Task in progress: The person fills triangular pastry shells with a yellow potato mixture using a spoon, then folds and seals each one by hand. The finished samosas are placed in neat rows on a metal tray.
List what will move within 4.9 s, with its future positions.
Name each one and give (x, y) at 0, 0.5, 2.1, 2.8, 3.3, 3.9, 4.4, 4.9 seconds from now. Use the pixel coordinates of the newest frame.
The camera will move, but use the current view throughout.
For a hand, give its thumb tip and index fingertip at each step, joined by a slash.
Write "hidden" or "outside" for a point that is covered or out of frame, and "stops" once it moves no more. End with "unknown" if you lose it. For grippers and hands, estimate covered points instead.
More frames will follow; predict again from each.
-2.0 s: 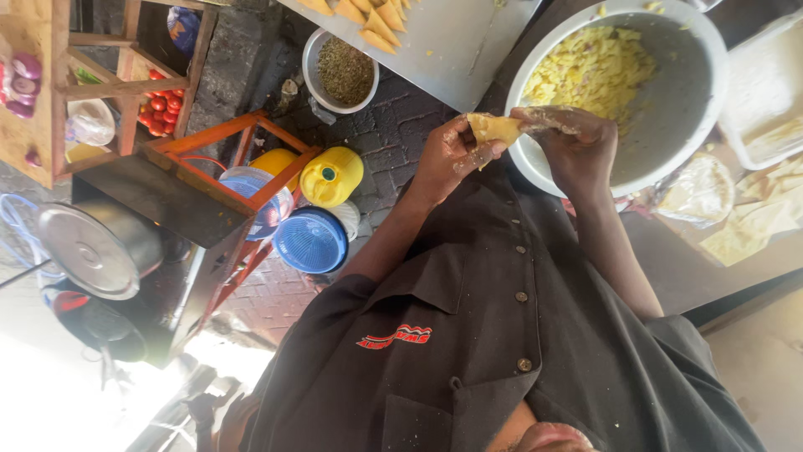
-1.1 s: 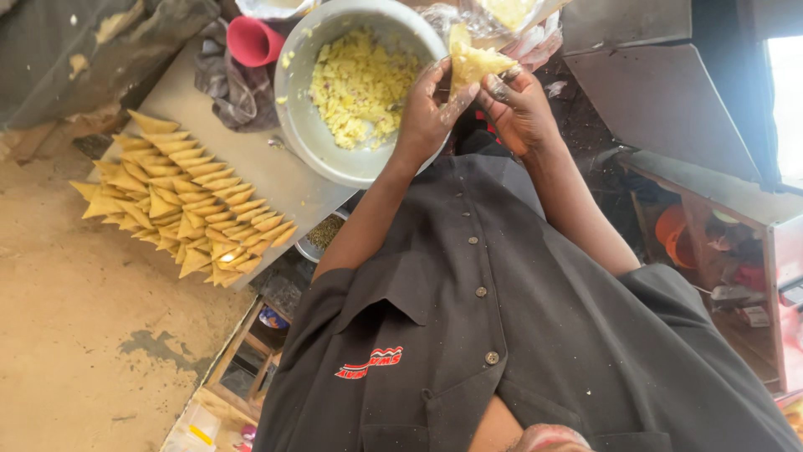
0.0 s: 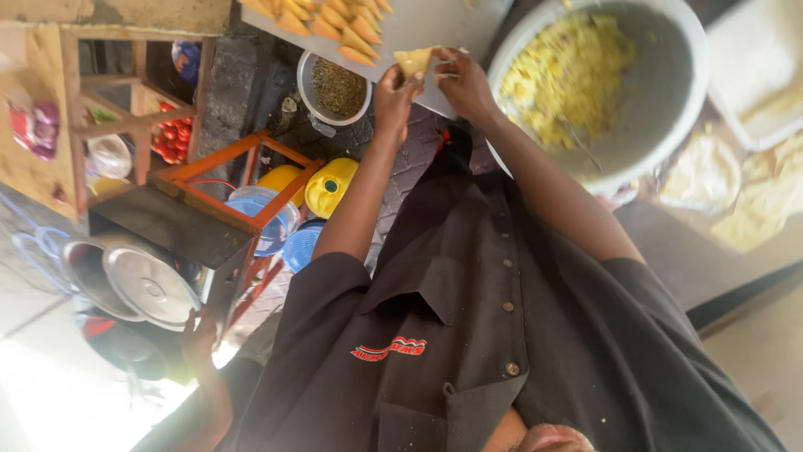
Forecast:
folded triangular samosa: (414, 62) (424, 8) (463, 43) stops
triangular samosa pastry: hidden hidden hidden (587, 160) (540, 164) (507, 141) (501, 143) (499, 145)
metal filling spoon: (578, 141) (578, 141) (578, 141) hidden hidden hidden hidden (545, 168)
left hand: (421, 71)/(418, 61) (425, 15)/outside (611, 159)/(608, 139) (585, 147)/(605, 126) (550, 180)/(556, 153) (538, 150)/(519, 120) (529, 160)/(513, 132) (525, 162)/(509, 135)
right hand: (442, 77)/(439, 46) (445, 59)/(441, 41) unknown

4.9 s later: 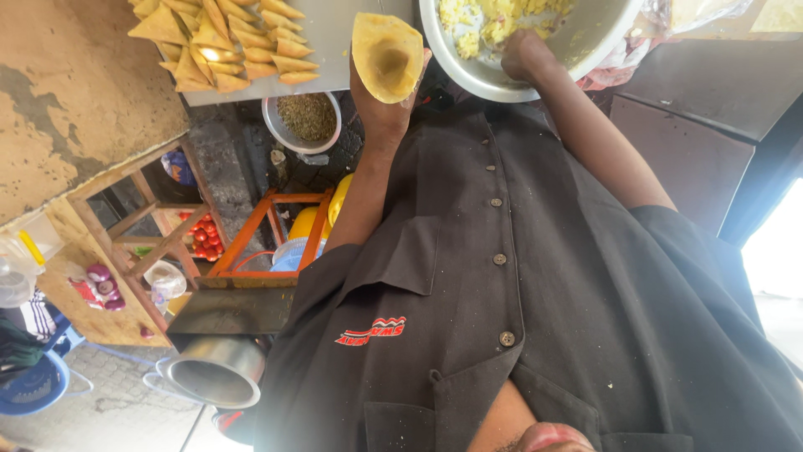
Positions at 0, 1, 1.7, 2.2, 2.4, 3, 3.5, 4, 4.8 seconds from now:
triangular samosa pastry: (388, 56) outside outside (421, 14) (425, 19) (424, 29) outside outside outside
metal filling spoon: (499, 55) (557, 22) (509, 48) (505, 47) (493, 53) (492, 42) outside outside outside
left hand: (428, 59)/(390, 38) (557, 26)/outside outside (454, 37)/(438, 9) (454, 42)/(437, 14) (434, 50)/(420, 23) (514, 18)/outside outside outside
right hand: (507, 57)/(506, 53) (594, 68)/(586, 44) (536, 49)/(523, 33) (524, 53)/(522, 46) (513, 63)/(499, 50) (507, 56)/(504, 48) (584, 37)/(579, 10) (647, 41)/(644, 19) outside

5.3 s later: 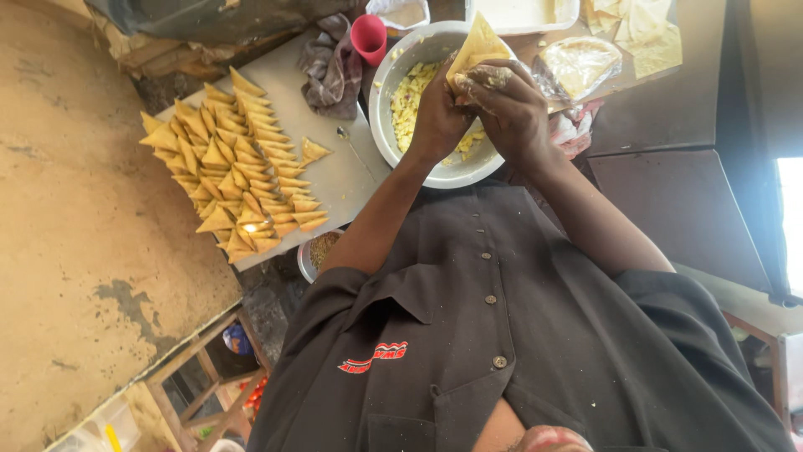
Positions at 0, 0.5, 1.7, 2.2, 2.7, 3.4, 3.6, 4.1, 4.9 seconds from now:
triangular samosa pastry: (478, 55) (462, 52) (445, 70) (430, 57) (430, 98) (483, 95) (493, 82) (482, 83) (430, 112)
left hand: (483, 99)/(480, 61) (477, 86)/(465, 53) (437, 69)/(443, 56) (427, 73)/(431, 54) (422, 92)/(429, 73) (499, 100)/(479, 73) (507, 84)/(490, 63) (494, 81)/(471, 66) (430, 125)/(425, 99)
right hand: (471, 98)/(463, 79) (463, 65)/(452, 56) (455, 97)/(463, 60) (452, 101)/(459, 64) (466, 116)/(460, 100) (514, 91)/(521, 67) (536, 71)/(528, 46) (550, 13)/(534, 4) (504, 107)/(469, 104)

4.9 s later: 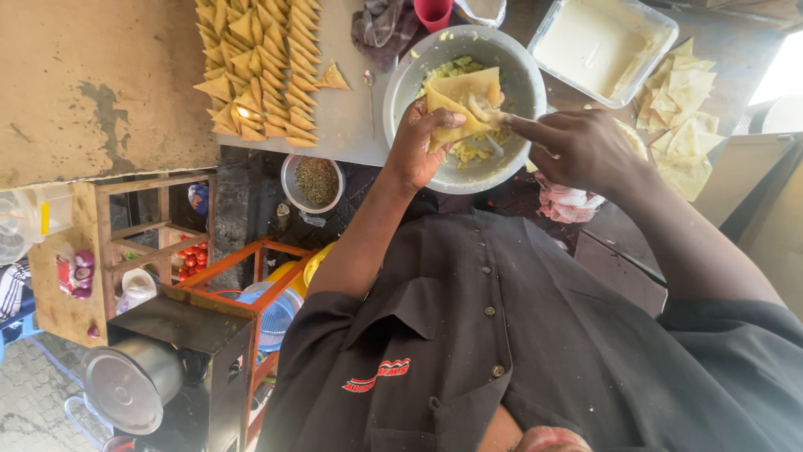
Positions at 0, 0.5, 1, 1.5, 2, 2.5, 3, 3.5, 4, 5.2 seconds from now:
triangular samosa pastry: (463, 104) (438, 111) (453, 104) (459, 99) (459, 101) (449, 104) (459, 108) (471, 118) (468, 133) (491, 146)
left hand: (456, 117)/(465, 88) (425, 125)/(440, 96) (451, 130)/(460, 92) (458, 124)/(473, 82) (451, 124)/(457, 93) (442, 117)/(451, 88) (472, 133)/(485, 102) (476, 139)/(486, 104) (476, 141)/(466, 72) (496, 157)/(509, 134)
right hand: (532, 141)/(503, 119) (499, 148)/(477, 110) (529, 102)/(486, 71) (504, 152)/(471, 109) (494, 137)/(463, 93) (512, 132)/(513, 86) (486, 131)/(473, 97) (476, 123)/(485, 83) (467, 128)/(461, 71) (508, 130)/(524, 64)

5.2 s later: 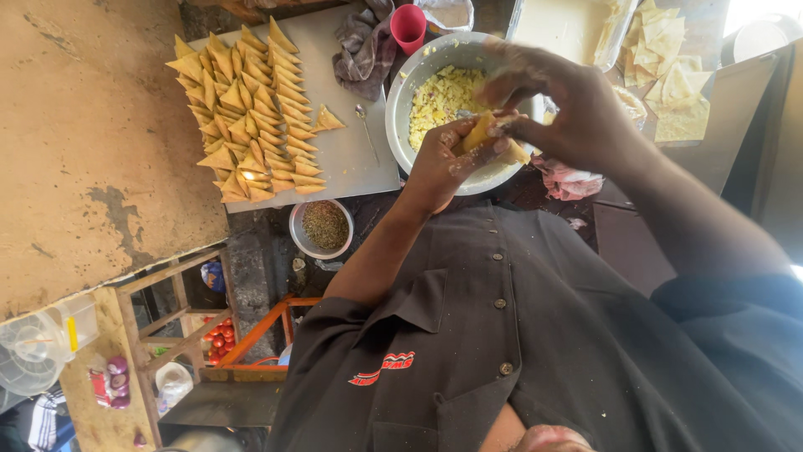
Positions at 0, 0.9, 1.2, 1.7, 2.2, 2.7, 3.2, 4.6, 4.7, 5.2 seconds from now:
triangular samosa pastry: (494, 137) (457, 105) (473, 124) (496, 136) (497, 134) (496, 150) (494, 143) (493, 161) (490, 161) (485, 161)
left hand: (501, 146)/(507, 123) (463, 121)/(458, 92) (489, 141)/(476, 99) (489, 139)/(493, 114) (493, 140)/(500, 117) (478, 136)/(499, 115) (487, 139)/(494, 109) (483, 144)/(471, 92) (482, 145)/(467, 93) (475, 142)/(458, 87)
right hand: (507, 118)/(507, 56) (491, 120)/(502, 59) (503, 101)/(516, 57) (507, 116)/(516, 70) (505, 126)/(504, 103) (499, 121)/(526, 63) (501, 130)/(516, 101) (497, 131)/(480, 90) (501, 131)/(481, 84) (492, 116)/(478, 82)

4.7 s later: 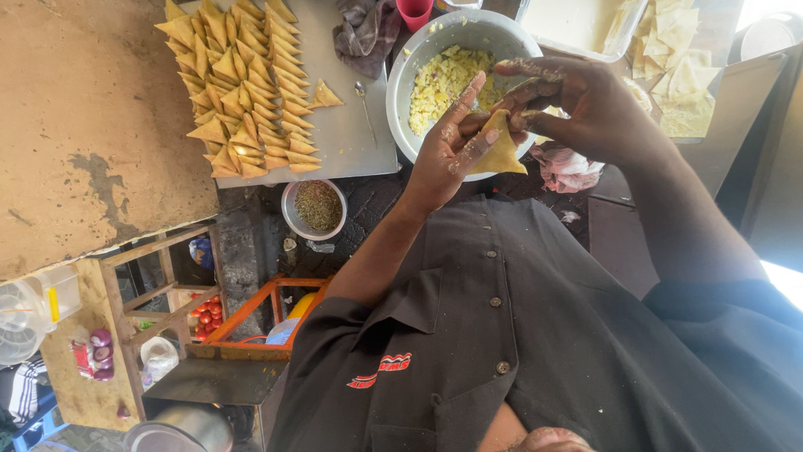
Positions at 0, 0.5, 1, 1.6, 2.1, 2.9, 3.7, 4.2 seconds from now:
triangular samosa pastry: (497, 149) (492, 149) (436, 135) (338, 154) (349, 159) (309, 124) stops
thin pastry shell: hidden hidden hidden hidden hidden hidden (671, 76) (417, 79)
left hand: (494, 133)/(481, 76) (487, 130)/(471, 70) (416, 129)/(394, 75) (282, 153)/(286, 140) (319, 155)/(318, 149) (336, 130)/(320, 107) (360, 120)/(349, 114) (398, 78)/(409, 58)
right hand: (516, 119)/(499, 67) (506, 103)/(494, 65) (445, 86)/(417, 30) (313, 134)/(314, 130) (337, 135)/(338, 126) (543, 112)/(546, 90) (662, 78)/(678, 75) (430, 68)/(426, 45)

